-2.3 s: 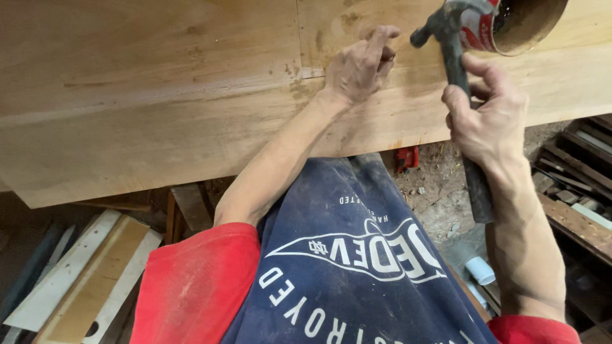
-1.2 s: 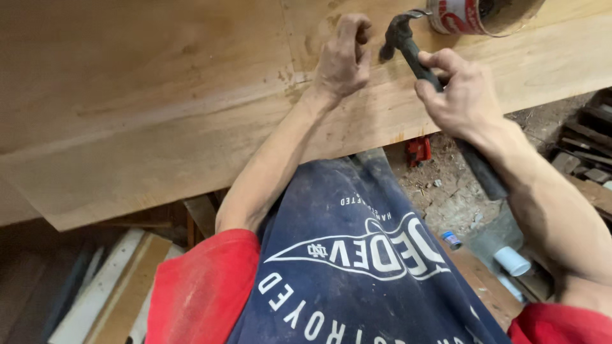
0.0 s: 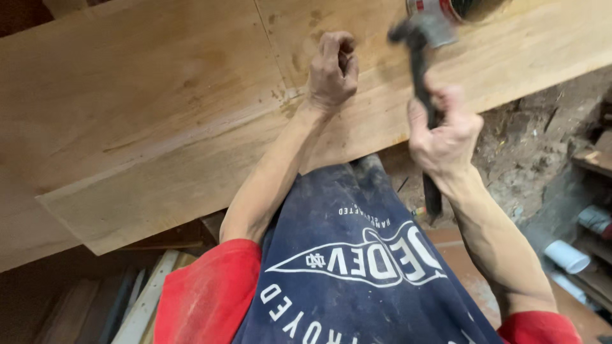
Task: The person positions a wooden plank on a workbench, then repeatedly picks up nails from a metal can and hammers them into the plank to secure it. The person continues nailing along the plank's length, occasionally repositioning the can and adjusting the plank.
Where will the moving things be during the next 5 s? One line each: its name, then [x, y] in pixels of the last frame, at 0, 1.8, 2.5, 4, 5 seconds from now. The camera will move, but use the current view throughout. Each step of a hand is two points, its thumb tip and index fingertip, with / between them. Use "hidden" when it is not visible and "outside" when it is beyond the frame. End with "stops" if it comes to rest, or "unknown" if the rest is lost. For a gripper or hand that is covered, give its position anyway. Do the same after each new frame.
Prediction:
claw hammer with dark handle: [424, 107] [410, 162] [374, 196] [376, 171] [376, 139]
right hand: [408, 103]/[416, 88] [402, 157]/[419, 144] [370, 189]/[388, 175] [369, 166]/[386, 151] [368, 123]/[381, 100]

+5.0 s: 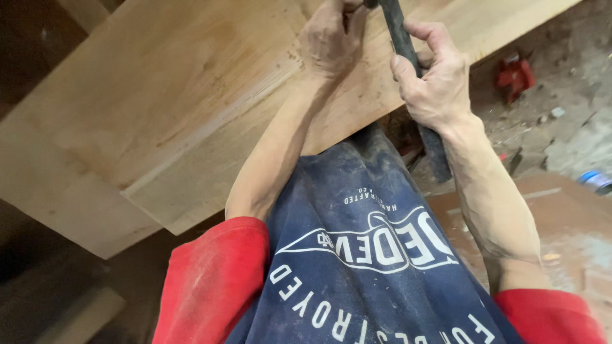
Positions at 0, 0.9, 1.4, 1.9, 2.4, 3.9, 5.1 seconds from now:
claw hammer with dark handle: [412, 75] [441, 37] [435, 51] [422, 56] [404, 65] [430, 131] [412, 140]
left hand: [362, 7]/[355, 3] [365, 1]/outside [349, 7]/outside [342, 3]/outside [341, 4]/outside [385, 48]/[377, 41] [304, 89]/[308, 80]
right hand: [399, 57]/[411, 24] [409, 4]/outside [418, 10]/outside [411, 13]/outside [400, 52]/[408, 26] [430, 124]/[446, 106] [406, 128]/[424, 110]

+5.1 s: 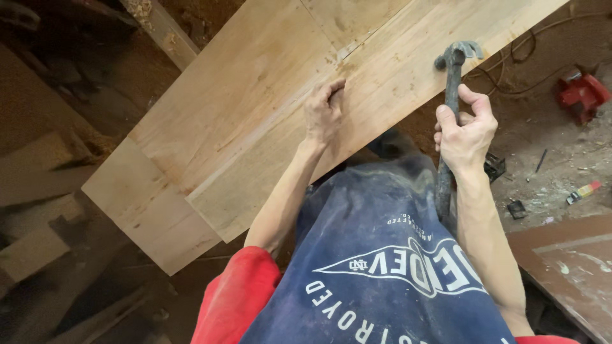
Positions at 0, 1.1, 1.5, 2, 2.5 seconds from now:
claw hammer with dark handle: [450, 119] [421, 127] [394, 115] [367, 103] [377, 109]
left hand: [340, 90]/[343, 81] [350, 43]/[343, 27] [359, 45]/[352, 37] [365, 51]/[362, 45] [357, 57]/[359, 44]
right hand: [442, 106]/[458, 88] [414, 114]/[429, 98] [388, 110]/[406, 91] [361, 102]/[377, 89] [370, 104]/[390, 93]

